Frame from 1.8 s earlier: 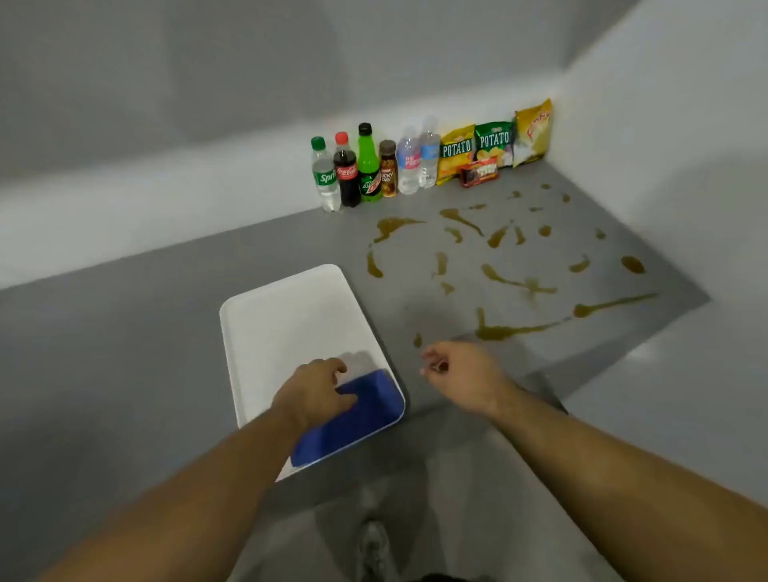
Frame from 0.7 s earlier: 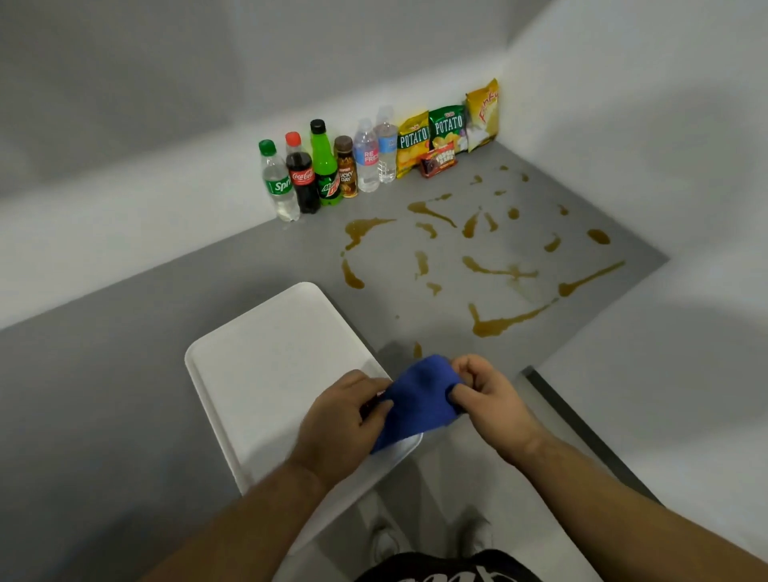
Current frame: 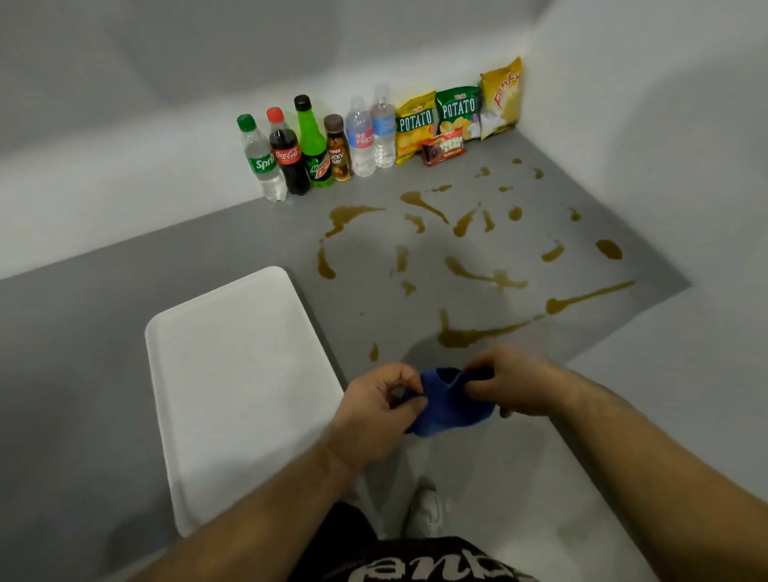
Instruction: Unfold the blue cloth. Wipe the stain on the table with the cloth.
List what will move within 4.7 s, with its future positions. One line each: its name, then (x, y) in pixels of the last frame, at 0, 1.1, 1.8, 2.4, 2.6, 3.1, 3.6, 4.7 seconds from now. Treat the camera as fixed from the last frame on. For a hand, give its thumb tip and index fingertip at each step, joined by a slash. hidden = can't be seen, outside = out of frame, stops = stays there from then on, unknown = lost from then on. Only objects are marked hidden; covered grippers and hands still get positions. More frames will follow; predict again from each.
blue cloth: (446, 401) (409, 378) (396, 353) (376, 340) (383, 324) (365, 325) (383, 319) (368, 276)
left hand: (419, 402)/(420, 395) (320, 358)/(311, 334) (319, 364)/(303, 333) (312, 316)/(297, 288) (311, 317)/(297, 290) (311, 315)/(293, 284) (300, 292)/(287, 270) (297, 287)/(289, 265)
right hand: (461, 386)/(458, 388) (367, 383)/(369, 350) (358, 350)/(366, 317) (340, 344)/(342, 314) (349, 326)/(359, 293) (333, 326)/(338, 296) (348, 314)/(366, 285) (340, 271)/(350, 250)

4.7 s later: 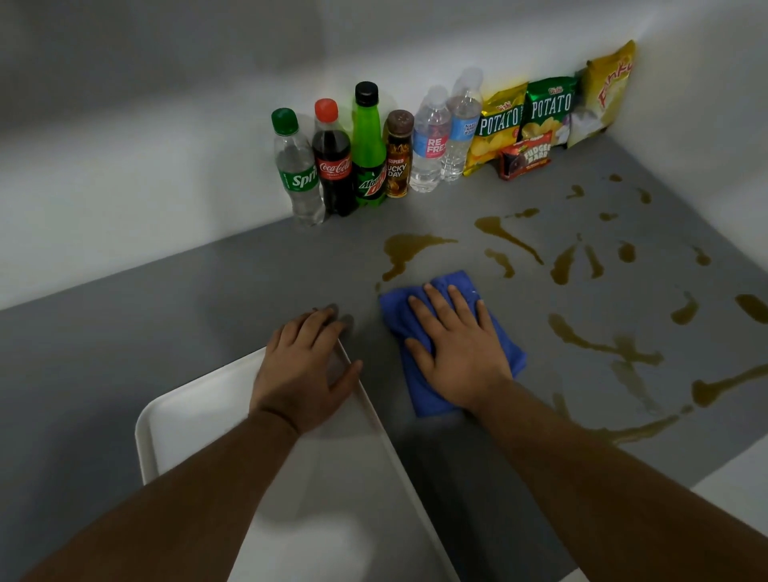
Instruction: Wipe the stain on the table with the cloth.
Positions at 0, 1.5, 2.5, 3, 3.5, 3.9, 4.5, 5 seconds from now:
blue cloth: (449, 342) (444, 327) (412, 301) (469, 300) (476, 310) (463, 281) (451, 267) (439, 257)
left hand: (354, 361)/(338, 323) (333, 289)/(338, 262) (331, 289)/(338, 260) (332, 289)/(337, 256) (356, 276)/(353, 248) stops
right hand: (412, 337)/(419, 300) (406, 312)/(421, 279) (376, 289)/(384, 256) (437, 287)/(446, 256) (445, 303)/(448, 270) (431, 265)/(443, 236) (420, 254)/(425, 227) (405, 249)/(409, 220)

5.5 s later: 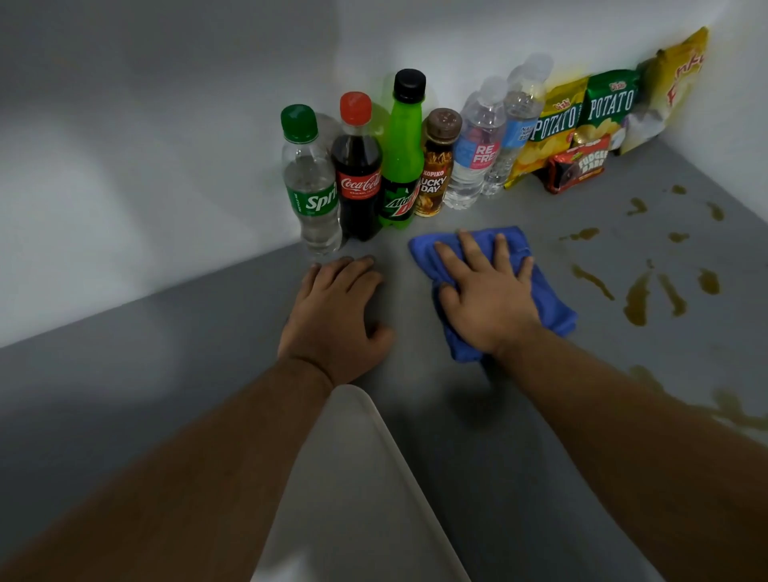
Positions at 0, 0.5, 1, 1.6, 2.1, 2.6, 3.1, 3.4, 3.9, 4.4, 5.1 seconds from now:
blue cloth: (490, 292) (499, 310) (566, 421) (602, 482) (608, 514) (650, 517) (682, 523) (719, 563) (758, 575) (767, 554) outside
left hand: (382, 324)/(376, 279) (381, 322)/(376, 279) (390, 327)/(381, 280) (462, 367)/(447, 322) (498, 409)/(497, 367) (512, 400)/(504, 357) (515, 403)/(503, 358) (531, 418)/(521, 371) (569, 428)/(557, 380) (572, 426)/(555, 378) (581, 426)/(561, 380)
right hand: (442, 282)/(441, 243) (451, 298)/(458, 259) (517, 409)/(516, 354) (553, 467)/(549, 409) (557, 487)/(561, 428) (595, 493)/(597, 432) (622, 489)/(628, 432) (660, 550)/(644, 477) (691, 571)/(676, 488) (706, 561)/(684, 477) (722, 483)/(715, 414)

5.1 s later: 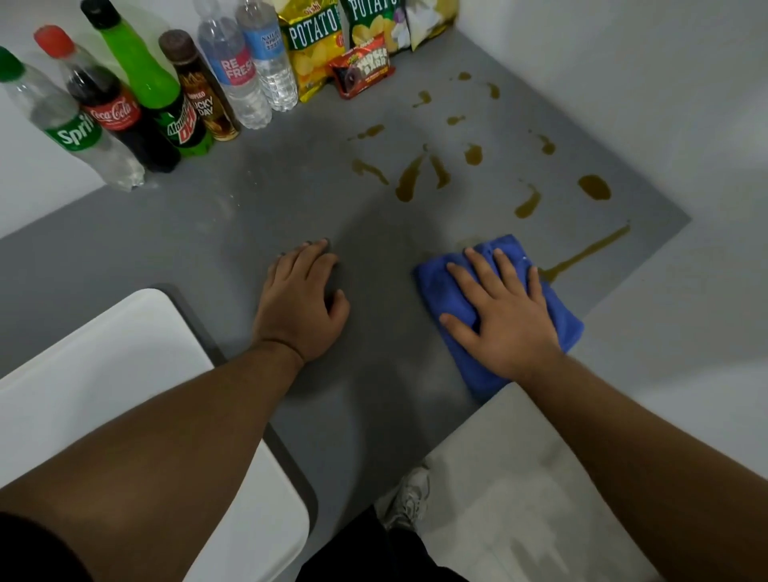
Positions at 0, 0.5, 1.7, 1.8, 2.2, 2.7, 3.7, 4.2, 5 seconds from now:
blue cloth: (496, 314) (487, 314) (465, 265) (461, 245) (436, 252) (417, 227) (431, 184) (425, 176) (382, 170)
left hand: (338, 292)/(331, 262) (336, 295)/(329, 263) (318, 237)/(310, 211) (322, 230)/(313, 203) (322, 230)/(311, 203) (322, 231)/(312, 203) (310, 187)/(295, 166) stops
right hand: (448, 313)/(456, 265) (448, 325)/(443, 275) (429, 271)/(428, 229) (421, 239)/(430, 202) (402, 267)/(396, 226) (380, 233)/(379, 195) (391, 173)/(404, 144) (384, 166)/(395, 137) (346, 176)/(345, 144)

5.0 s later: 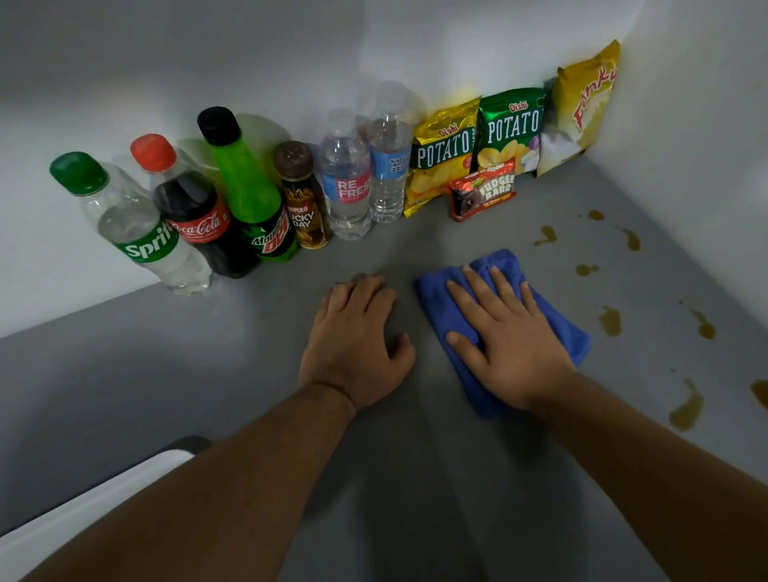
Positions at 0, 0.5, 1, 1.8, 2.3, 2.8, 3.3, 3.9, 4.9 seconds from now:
blue cloth: (500, 330) (488, 299) (481, 292) (506, 371) (536, 413) (584, 465) (658, 557) (706, 530) outside
left hand: (403, 338)/(387, 299) (404, 338)/(383, 292) (403, 338)/(382, 297) (403, 338)/(388, 299) (409, 339)/(394, 300) (416, 348)/(403, 321) (536, 454)/(529, 413) (533, 451)/(528, 411) (612, 449)/(590, 397)
right hand: (454, 330)/(453, 282) (440, 283)/(454, 245) (441, 282)/(438, 243) (463, 365)/(459, 318) (489, 399)/(498, 346) (533, 440)/(547, 384) (601, 528)/(595, 459) (651, 492)/(662, 430) (725, 548)/(703, 474)

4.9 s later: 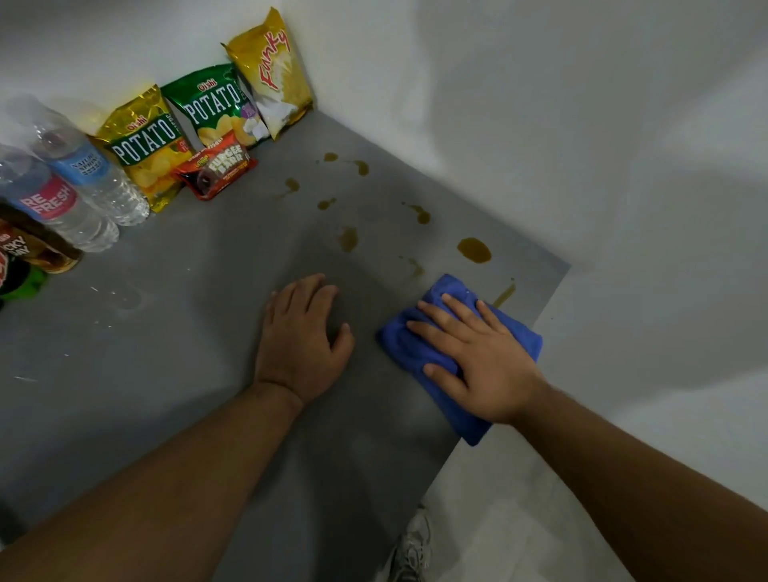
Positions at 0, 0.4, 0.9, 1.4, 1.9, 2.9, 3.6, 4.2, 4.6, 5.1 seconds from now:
blue cloth: (461, 354) (449, 341) (466, 305) (492, 285) (499, 290) (456, 274) (436, 260) (412, 249) (388, 227) (382, 215)
left hand: (342, 328)/(329, 298) (345, 327)/(331, 297) (345, 328)/(329, 297) (346, 328)/(330, 297) (344, 329)/(329, 298) (334, 295)/(315, 267) (322, 275)/(301, 249) (320, 277)/(302, 251) (320, 276)/(302, 251) (284, 247)/(270, 232)
right hand: (429, 361)/(415, 319) (407, 345)/(401, 303) (420, 300)/(427, 261) (447, 278)/(452, 244) (467, 290)/(463, 252) (419, 275)/(417, 239) (405, 270)/(390, 240) (383, 260)/(369, 232) (348, 225)/(352, 197) (348, 212)/(346, 186)

